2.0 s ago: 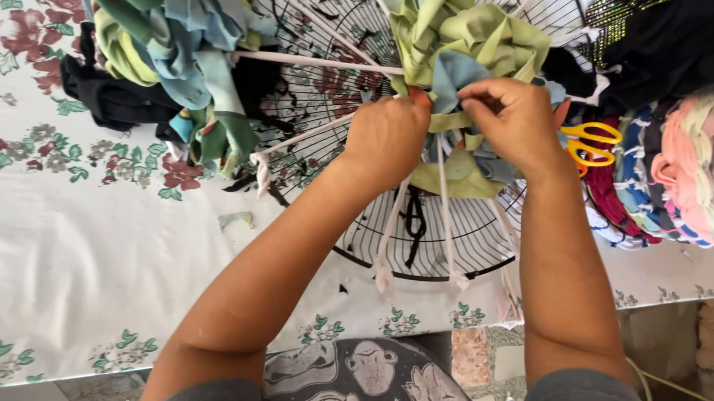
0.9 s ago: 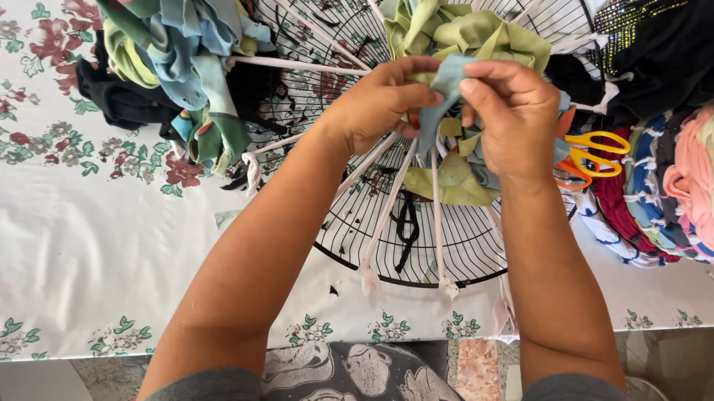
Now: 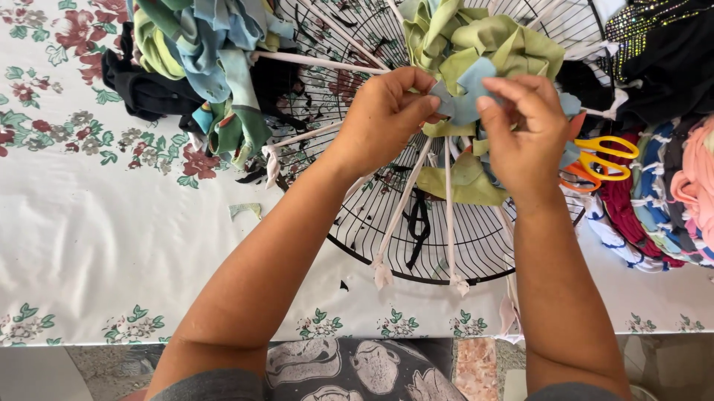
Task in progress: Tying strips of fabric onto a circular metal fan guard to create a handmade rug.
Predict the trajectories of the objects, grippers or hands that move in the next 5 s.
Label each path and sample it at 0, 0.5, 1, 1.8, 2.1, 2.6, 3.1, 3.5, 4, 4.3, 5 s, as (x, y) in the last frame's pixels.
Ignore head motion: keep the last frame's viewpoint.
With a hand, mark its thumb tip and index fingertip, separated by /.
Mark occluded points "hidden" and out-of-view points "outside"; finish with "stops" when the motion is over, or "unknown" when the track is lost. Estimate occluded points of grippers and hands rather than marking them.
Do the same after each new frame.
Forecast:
light blue fabric strip: (469, 91) (449, 102) (436, 111) (434, 114) (429, 113) (427, 108) (365, 59) (390, 84) (402, 90) (403, 90) (359, 61)
lime green fabric strip: (448, 129) (448, 129) (448, 129) (448, 129) (448, 129) (448, 129) (448, 129) (465, 103) (452, 104) (476, 104) (476, 104)
left hand: (436, 100)/(439, 97) (425, 119)/(425, 100) (420, 126)/(419, 117) (406, 118)/(414, 117) (397, 112)/(407, 117) (304, 50)/(316, 46) (338, 62)/(342, 42) (359, 77)/(358, 50) (383, 91)/(382, 69) (388, 92)/(387, 69) (338, 61)/(326, 42)
right hand: (481, 102)/(487, 86) (439, 116)/(438, 111) (436, 108)/(433, 112) (418, 113)/(423, 119) (421, 109)/(426, 117) (489, 77)/(497, 112) outside/(386, 22) (527, 54)/(523, 48) (461, 124)/(479, 98) (412, 97)/(416, 80) (501, 120)/(500, 109)

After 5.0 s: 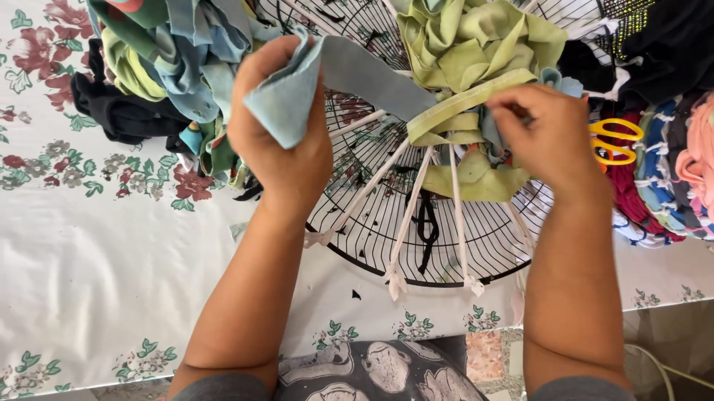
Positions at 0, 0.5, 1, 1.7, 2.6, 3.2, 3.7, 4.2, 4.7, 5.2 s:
light blue fabric strip: (340, 69) (347, 105) (349, 104) (349, 93) (344, 93) (349, 108) (347, 109) (367, 127) (383, 140) (383, 139)
blue patterned fabric strip: (491, 128) (494, 113) (478, 134) (424, 132) (421, 130) (433, 160) (422, 149) (426, 152) (411, 144) (415, 151)
lime green fabric strip: (463, 102) (463, 102) (463, 102) (412, 102) (390, 92) stops
left hand: (319, 71)/(303, 53) (428, 157)/(418, 114) (432, 145)/(421, 106) (352, 125)/(349, 83) (357, 127)/(354, 92) (404, 163)/(400, 116) (390, 163)/(382, 98) (419, 168)/(406, 120) (414, 156)/(396, 113) (417, 161)/(389, 104)
right hand: (492, 112)/(490, 100) (495, 125)/(499, 120) (467, 142)/(474, 113) (445, 154)/(453, 148) (454, 147)/(458, 140) (446, 160)/(440, 153) (459, 155)/(458, 122) (461, 147)/(464, 124) (429, 157)/(427, 140) (431, 157)/(433, 151)

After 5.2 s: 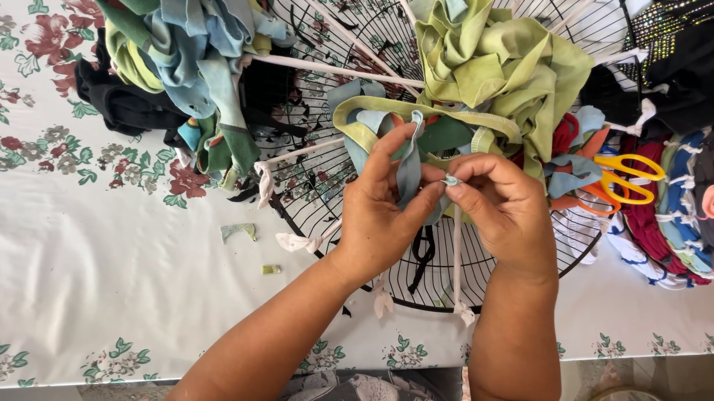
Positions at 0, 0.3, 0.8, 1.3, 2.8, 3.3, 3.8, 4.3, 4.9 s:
light blue fabric strip: (406, 162) (374, 128) (376, 129) (373, 130) (367, 134) (414, 179) (463, 142) (501, 118) (504, 129)
blue patterned fabric strip: (446, 189) (455, 205) (447, 192) (445, 192) (435, 194) (441, 196) (518, 196) (513, 132) hidden
left hand: (440, 189)/(417, 126) (436, 180)/(435, 164) (436, 181)/(439, 169) (437, 187)/(440, 175) (429, 182)/(434, 175) (408, 163)/(431, 164) (386, 66)/(383, 76) (412, 94)/(407, 79) (506, 63)/(492, 57)
right hand: (455, 186)/(457, 180) (469, 173)/(469, 167) (454, 177)/(459, 172) (454, 183)/(461, 176) (444, 183)/(449, 181) (452, 172)/(445, 184) (591, 133)/(573, 170) (632, 75)/(612, 125) (523, 83)/(523, 120)

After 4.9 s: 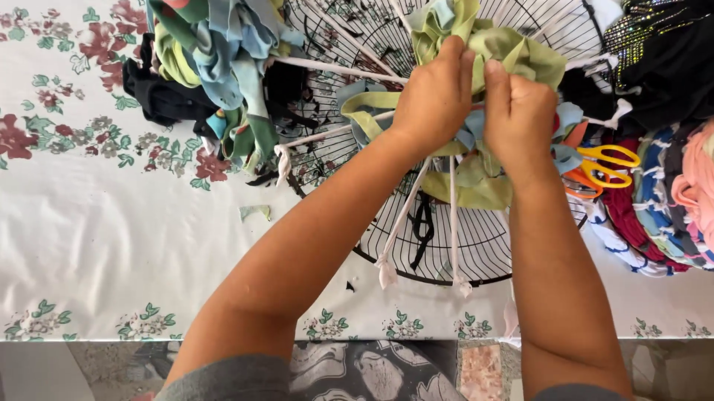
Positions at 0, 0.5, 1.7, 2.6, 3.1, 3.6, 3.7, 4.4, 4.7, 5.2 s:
light blue fabric strip: (474, 117) (458, 142) (459, 105) (457, 115) (438, 111) (426, 108) (424, 111) (426, 129) (430, 131) (433, 127)
left hand: (469, 60)/(459, 57) (457, 53)/(450, 52) (379, 50)/(366, 53) (381, 111)/(380, 104) (426, 73)/(415, 82) (432, 71)/(435, 74) (433, 71)/(436, 76) (430, 90)/(433, 96) (436, 108)/(434, 98) (435, 104)/(435, 95)
right hand: (485, 77)/(490, 109) (482, 61)/(491, 102) (560, 76)/(553, 117) (535, 80)/(540, 69) (473, 76)/(474, 65) (435, 98)/(438, 91) (431, 106)/(436, 98) (436, 111)/(442, 106) (444, 109)/(451, 105) (447, 106)/(451, 99)

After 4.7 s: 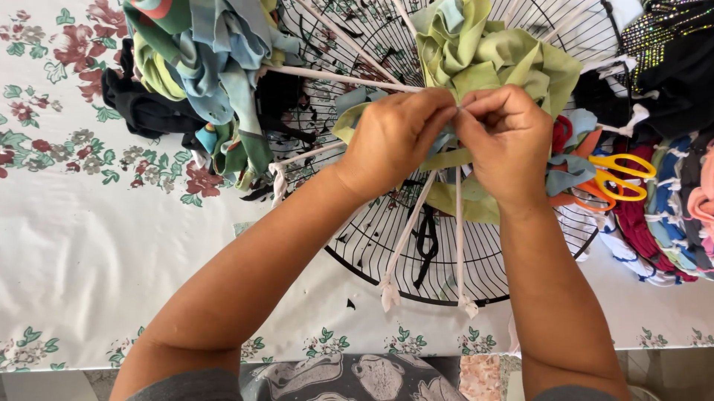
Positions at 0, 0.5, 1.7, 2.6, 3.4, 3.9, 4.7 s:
light blue fabric strip: (444, 136) (446, 131) (454, 112) (423, 62) (434, 74) (428, 67) (462, 115)
blue patterned fabric strip: hidden hidden (461, 175) (456, 145) (459, 151) (459, 146) (472, 165)
left hand: (452, 112)/(450, 102) (450, 106)/(450, 96) (443, 88)/(445, 92) (358, 15)/(369, 45) (391, 53)/(391, 28) (375, 47)/(377, 51) (449, 110)/(441, 110)
right hand: (459, 112)/(467, 108) (462, 109)/(467, 101) (473, 135)/(477, 126) (494, 116)/(498, 108) (493, 114)/(494, 107) (491, 115)/(493, 108) (478, 117)/(479, 110)

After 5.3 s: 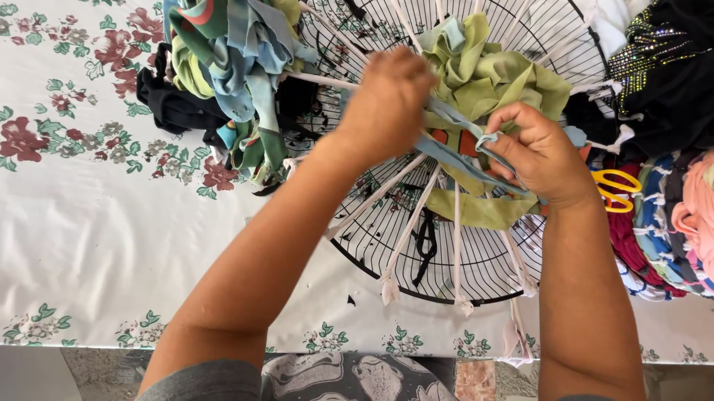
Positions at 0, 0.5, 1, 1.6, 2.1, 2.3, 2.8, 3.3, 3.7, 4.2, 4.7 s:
light blue fabric strip: (446, 114) (461, 145) (464, 135) (464, 124) (447, 124) (447, 125) (454, 130) (451, 121) (414, 106) (424, 161) (394, 98)
blue patterned fabric strip: (469, 167) (468, 172) (495, 144) (467, 145) (472, 158) (469, 158) (476, 162) (476, 154) (474, 151) (445, 117) (396, 142)
left hand: (415, 105)/(431, 84) (467, 127)/(464, 124) (466, 120)/(463, 126) (456, 117)/(460, 109) (455, 127)/(456, 96) (457, 130)/(454, 96) (461, 136)/(458, 98) (439, 117)/(425, 78) (398, 89)/(371, 72) (449, 115)/(439, 75) (392, 107)/(393, 58)
right hand: (491, 141)/(492, 135) (480, 158)/(478, 150) (468, 147)/(483, 135) (482, 136)/(490, 137) (491, 131)/(484, 134) (485, 127)/(484, 126) (493, 125)/(487, 127) (503, 132)/(500, 138) (507, 134)/(505, 145) (455, 89)/(450, 109) (406, 131)/(408, 109)

